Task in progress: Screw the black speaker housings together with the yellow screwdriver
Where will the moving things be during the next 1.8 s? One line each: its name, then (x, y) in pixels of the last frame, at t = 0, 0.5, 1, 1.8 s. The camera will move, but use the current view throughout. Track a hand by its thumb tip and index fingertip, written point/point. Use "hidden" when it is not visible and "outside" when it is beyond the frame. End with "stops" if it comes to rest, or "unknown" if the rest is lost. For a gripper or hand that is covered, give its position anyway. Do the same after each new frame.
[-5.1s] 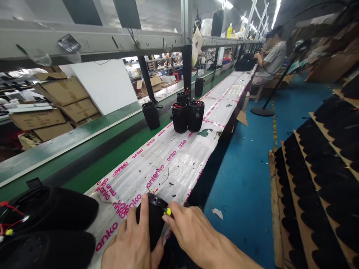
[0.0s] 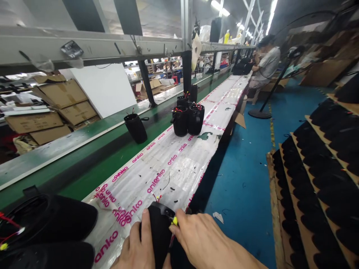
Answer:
yellow and black hand tool: (175, 220) (176, 215) (151, 221) (150, 226)
black speaker housing: hidden (151, 243) (117, 260) (125, 242)
right hand: (176, 228)/(178, 224) (167, 220)/(167, 211) (127, 245)/(140, 229) (152, 234)/(149, 231)

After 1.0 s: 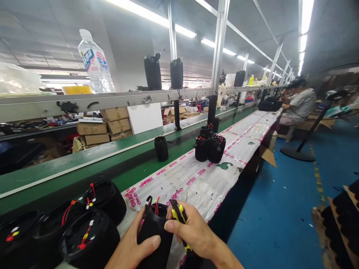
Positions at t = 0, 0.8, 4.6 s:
yellow and black hand tool: (180, 215) (175, 224) (147, 155)
black speaker housing: (155, 234) (158, 227) hidden
black speaker housing: (162, 149) (162, 149) (145, 162)
left hand: (157, 230)/(152, 207) (168, 216)/(154, 205) unknown
right hand: (166, 223)/(171, 220) (176, 230)/(174, 228) (145, 160)/(147, 157)

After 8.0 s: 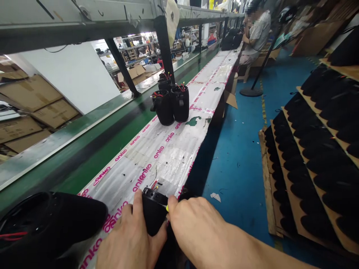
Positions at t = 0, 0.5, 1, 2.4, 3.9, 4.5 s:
yellow and black hand tool: (167, 208) (165, 208) (158, 205) (161, 207) (165, 211) (164, 210)
black speaker housing: (154, 211) (153, 211) (145, 210) (149, 214) (152, 216) (153, 215)
left hand: (159, 214)/(138, 193) (156, 218)/(137, 192) (150, 217)/(136, 191) (152, 222)/(135, 196) stops
right hand: (185, 217)/(171, 207) (181, 216)/(168, 204) (170, 210)/(162, 199) (164, 213)/(165, 215) (166, 216)/(168, 219) (165, 214)/(167, 214)

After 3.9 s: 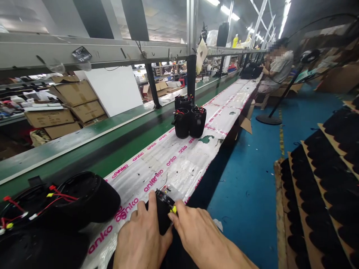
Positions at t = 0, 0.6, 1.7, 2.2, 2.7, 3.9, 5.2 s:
yellow and black hand tool: (174, 209) (173, 209) (169, 207) (167, 208) (167, 207) (169, 208) (173, 207)
black speaker housing: (162, 211) (163, 211) (155, 210) (155, 209) (157, 209) (158, 212) (159, 216)
left hand: (162, 216)/(152, 192) (161, 219)/(152, 193) (150, 219)/(146, 189) (152, 219)/(147, 188) (152, 219)/(147, 189) (157, 222)/(148, 192) (157, 228)/(148, 194)
right hand: (175, 214)/(176, 217) (174, 213)/(175, 214) (168, 212)/(169, 216) (166, 212)/(168, 214) (170, 211)/(169, 208) (170, 217)/(171, 207) (172, 212)/(176, 216)

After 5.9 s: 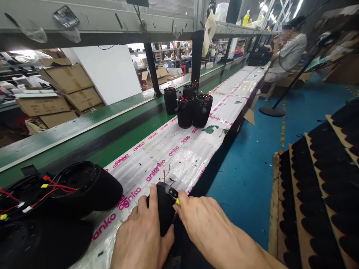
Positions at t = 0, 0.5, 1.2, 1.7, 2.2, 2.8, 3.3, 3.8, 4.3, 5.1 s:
yellow and black hand tool: (177, 201) (178, 200) (179, 200) (184, 205) (174, 203) (157, 217) (145, 227) (147, 223) (147, 248) (164, 225)
black speaker housing: (165, 207) (167, 207) (166, 206) (169, 210) (154, 213) (124, 228) (121, 232) (123, 228) (117, 232) (143, 229)
left hand: (162, 219)/(153, 187) (164, 218)/(154, 186) (164, 219)/(154, 186) (165, 218)/(154, 187) (157, 224)/(149, 189) (133, 225)/(116, 187) (129, 228)/(106, 191) (133, 223)/(108, 194) (128, 224)/(101, 195) (149, 235)/(136, 195)
right hand: (182, 208)/(182, 204) (185, 207)/(181, 203) (182, 204)/(182, 203) (184, 206)/(184, 208) (170, 204)/(168, 199) (158, 225)/(153, 219) (146, 234)/(144, 231) (155, 228)/(149, 233) (142, 248)/(143, 231) (167, 230)/(165, 229)

